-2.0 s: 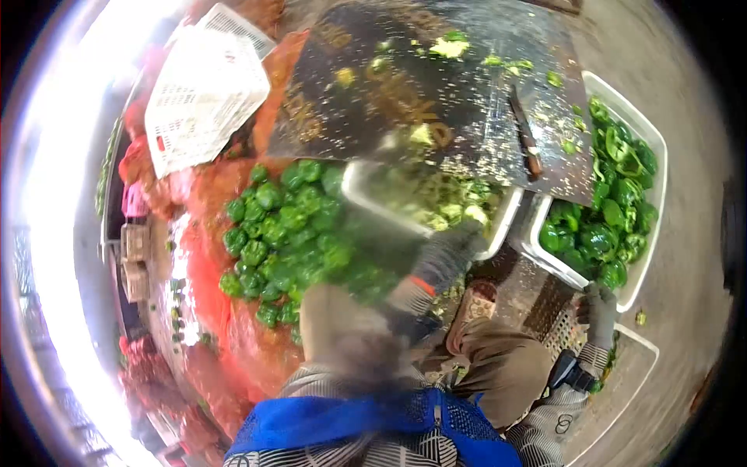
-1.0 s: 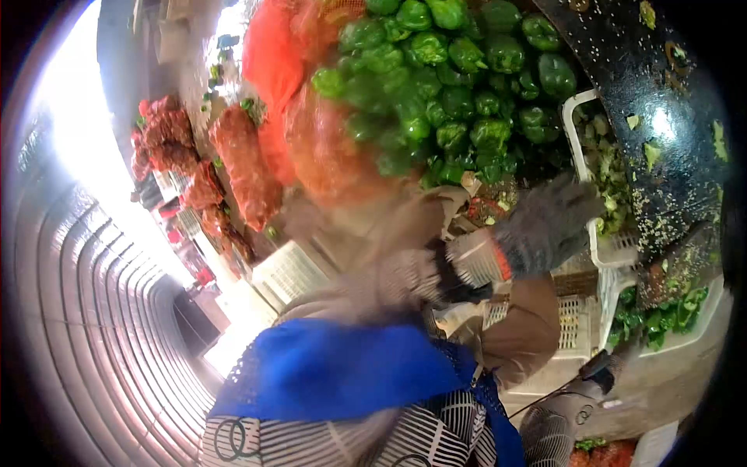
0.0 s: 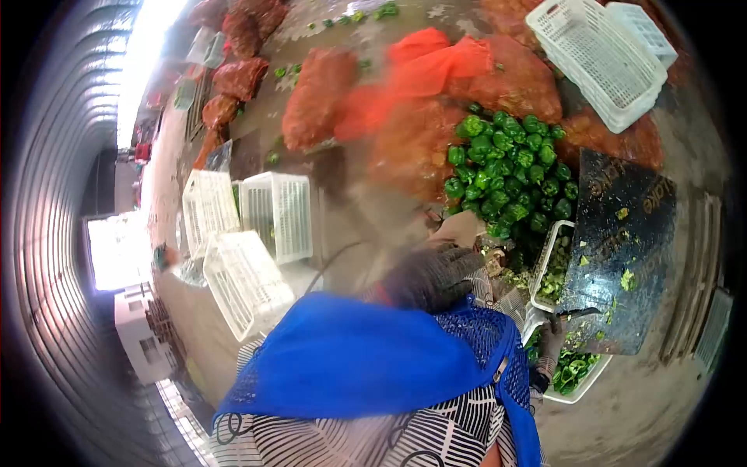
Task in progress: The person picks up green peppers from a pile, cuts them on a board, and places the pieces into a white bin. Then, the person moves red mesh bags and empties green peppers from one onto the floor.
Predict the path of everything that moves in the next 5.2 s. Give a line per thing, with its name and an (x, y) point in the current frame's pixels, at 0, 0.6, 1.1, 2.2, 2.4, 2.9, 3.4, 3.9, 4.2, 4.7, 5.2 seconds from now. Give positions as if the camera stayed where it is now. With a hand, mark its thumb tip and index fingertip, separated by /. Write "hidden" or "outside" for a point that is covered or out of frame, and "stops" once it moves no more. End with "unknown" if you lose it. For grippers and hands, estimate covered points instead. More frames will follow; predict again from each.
left hand: (467, 277)/(474, 254) (460, 293)/(466, 269) (407, 256)/(413, 234) (244, 141)/(246, 130) (241, 125)/(243, 115) (252, 74)/(257, 68) (277, 48)/(283, 43) (326, 44)/(327, 42) (335, 45)/(336, 43) (338, 47)/(335, 46) (335, 50)/(331, 49)
right hand: (545, 321)/(548, 312) (546, 320)/(548, 312) (534, 317)/(539, 309) (365, 136)/(371, 130) (347, 134)/(354, 130) (346, 109)/(354, 109) (330, 84)/(338, 86) (342, 64)/(347, 66) (349, 71)/(353, 72) (365, 66)/(368, 67) (343, 46)/(346, 46)

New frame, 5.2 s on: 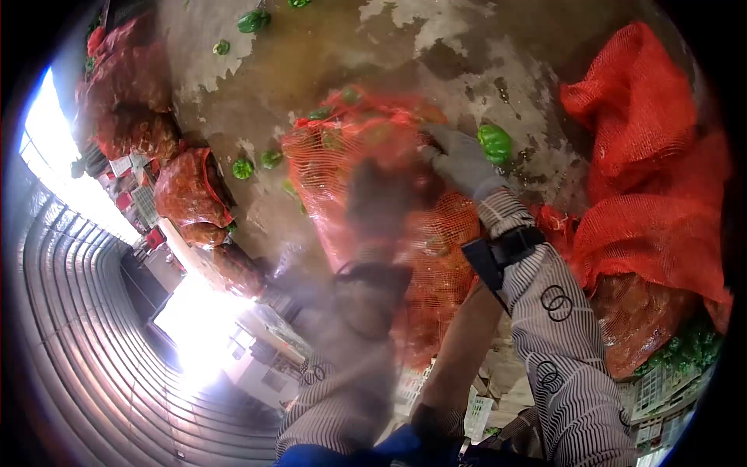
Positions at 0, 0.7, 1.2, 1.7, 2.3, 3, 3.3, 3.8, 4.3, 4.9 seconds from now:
red mesh bag of green peppers: (385, 222) (405, 222) (421, 232) (428, 231) (413, 241) (397, 265) (436, 274) (420, 329) (458, 327) (467, 328)
green bell pepper: (495, 144) (495, 144) (495, 144) (515, 143) (563, 326) outside outside outside outside outside
left hand: (407, 175)/(376, 161) (467, 254)/(458, 230) (458, 210)/(455, 190) (467, 173)/(458, 155) (462, 215)/(438, 197) (444, 370)/(431, 356) (473, 396)/(464, 383) (455, 462)/(448, 451) (457, 466)/(452, 456) (506, 465)/(501, 456)
right hand: (428, 148)/(427, 124) (492, 261)/(505, 234) (521, 155)/(521, 133) (529, 158)/(527, 128) (586, 355)/(583, 318) outside outside outside outside outside

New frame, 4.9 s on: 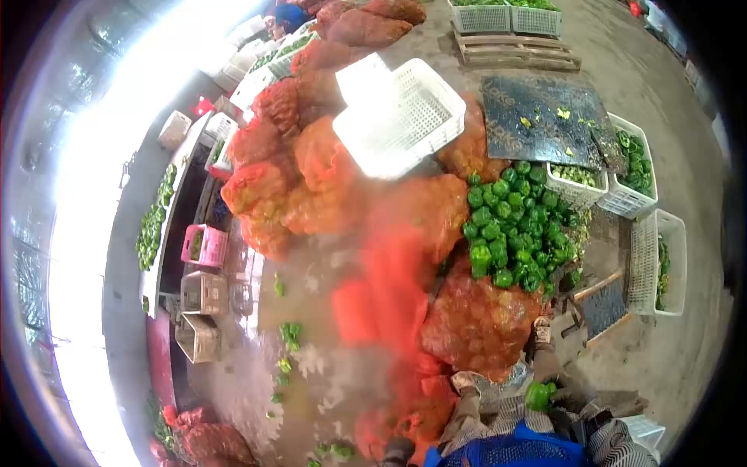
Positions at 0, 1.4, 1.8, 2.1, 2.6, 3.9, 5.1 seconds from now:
red mesh bag of green peppers: (403, 423) (444, 318) stops
green bell pepper: (539, 396) (603, 324) (586, 284) (604, 276) (631, 303) (682, 285) (656, 179)
folding stool with wooden frame: (602, 307) (602, 307) (602, 307) (602, 307) (602, 307) (621, 294) (642, 216)
left hand: (408, 424)/(408, 426) (470, 285)/(466, 285) (547, 270)/(543, 251) (614, 280)/(611, 247) (638, 305)/(632, 294) (684, 286)/(672, 278) (656, 184)/(645, 178)
right hand: (548, 394)/(542, 384) (612, 323)/(604, 317) (591, 299)/(593, 280) (607, 285)/(604, 267) (634, 304)/(629, 294) (678, 288)/(674, 283) (668, 190)/(663, 188)

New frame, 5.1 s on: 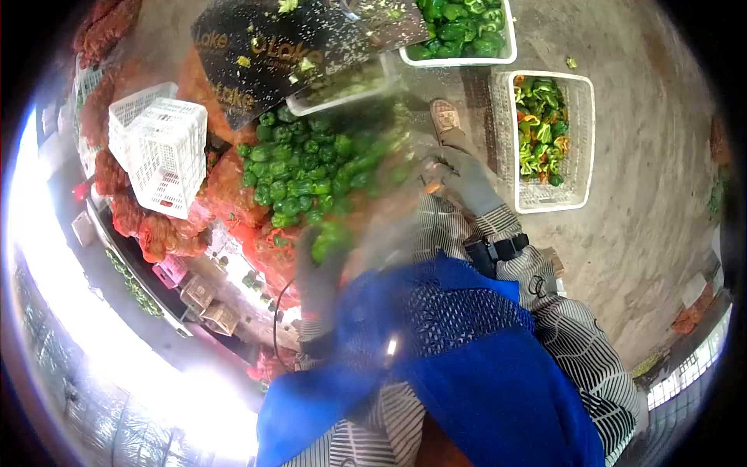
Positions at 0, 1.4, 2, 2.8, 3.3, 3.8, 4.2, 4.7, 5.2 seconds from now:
green bell pepper: (330, 242) (319, 121) (314, 65) (317, 54) (310, 49) (304, 45) stops
green bell pepper: (412, 142) (412, 142) (412, 142) (412, 142) (412, 142) (412, 142) (412, 142) (415, 142) (328, 88)
knife with brown handle: (360, 23) (360, 23) (348, 26) (325, 71) hidden hidden hidden (424, 31) (370, 44)
folding stool with wooden frame: (403, 181) (345, 139) hidden hidden hidden hidden hidden hidden hidden
left hand: (336, 243)/(321, 226) (313, 112)/(303, 103) (303, 70)/(294, 68) (306, 65)/(296, 60) (278, 90)/(266, 90) (308, 109)/(293, 107) (388, 140)/(380, 127) (414, 138)/(409, 123) (338, 92)/(318, 85)
right hand: (437, 168)/(432, 152) (361, 84)/(368, 81) (350, 45)/(350, 30) (325, 82)/(327, 70) (338, 81)/(336, 71) (357, 49)/(353, 37) (396, 66)/(406, 62) (419, 50)/(425, 47) (376, 67)/(377, 52)

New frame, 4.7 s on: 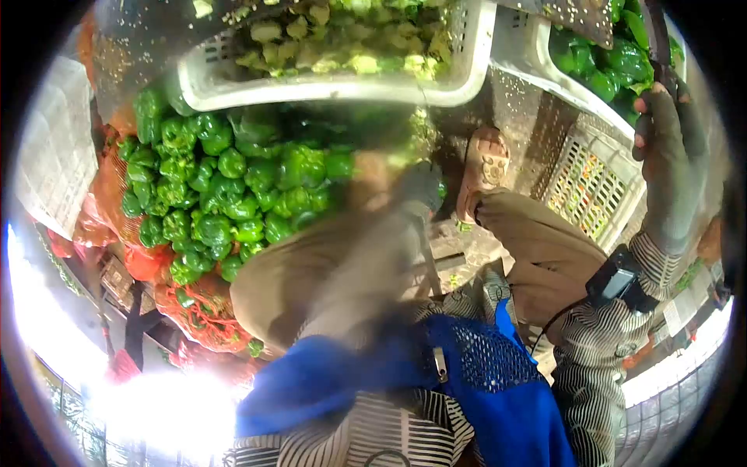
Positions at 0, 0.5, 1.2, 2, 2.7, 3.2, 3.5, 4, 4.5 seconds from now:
green bell pepper: (432, 190) (276, 28) outside (120, 54) stops
dark green bell pepper: hidden hidden hidden (244, 136) (197, 134) outside outside (166, 0) hidden
knife with brown handle: (659, 47) outside outside (355, 7) (330, 42) outside (257, 13) hidden hidden
left hand: (436, 189)/(434, 156) (326, 54)/(232, 3) outside (271, 159)/(255, 139) (229, 138)/(171, 109) outside outside outside outside
right hand: (652, 83)/(645, 77) (629, 59)/outside (239, 52)/outside (360, 68)/(372, 25) (338, 78)/(339, 20) (224, 20)/outside (256, 59)/outside (227, 59)/(251, 12) outside

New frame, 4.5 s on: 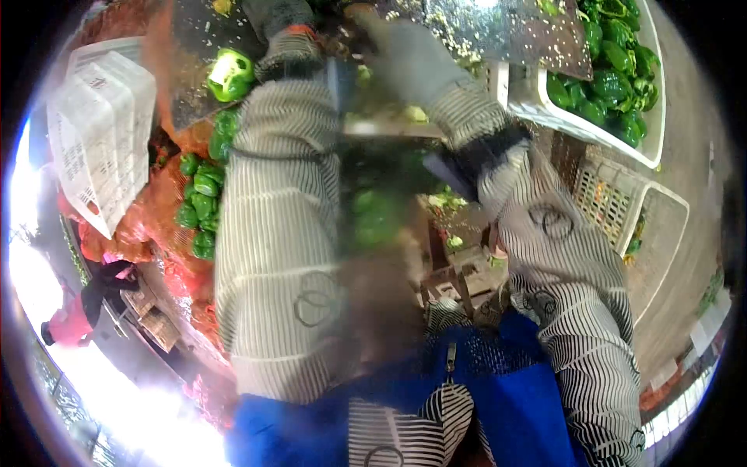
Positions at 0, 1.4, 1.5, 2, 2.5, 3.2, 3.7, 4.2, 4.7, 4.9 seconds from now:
large green bell pepper: hidden hidden hidden (458, 199) (478, 192) (493, 192) (384, 13) (360, 17) (360, 23) (348, 10)
knife with brown handle: hidden (459, 50) (435, 41) (470, 98) (529, 189) (520, 203) (519, 25) (391, 54) hidden hidden
left hand: (295, 3)/outside (326, 107)/(302, 81) (306, 96)/(290, 77) (427, 212)/(422, 192) (453, 201)/(447, 187) (469, 195)/(482, 169) (409, 64)/outside (379, 52)/(314, 5) (375, 60)/(313, 7) (360, 29)/(299, 6)
right hand: (369, 47)/(366, 18) (481, 105)/(487, 60) (457, 90)/(461, 58) (473, 140)/(482, 111) (509, 210)/(516, 205) (495, 232)/(497, 214) (504, 100)/(513, 72) (403, 87)/(411, 47) (380, 98)/(388, 58) (373, 89)/(384, 55)

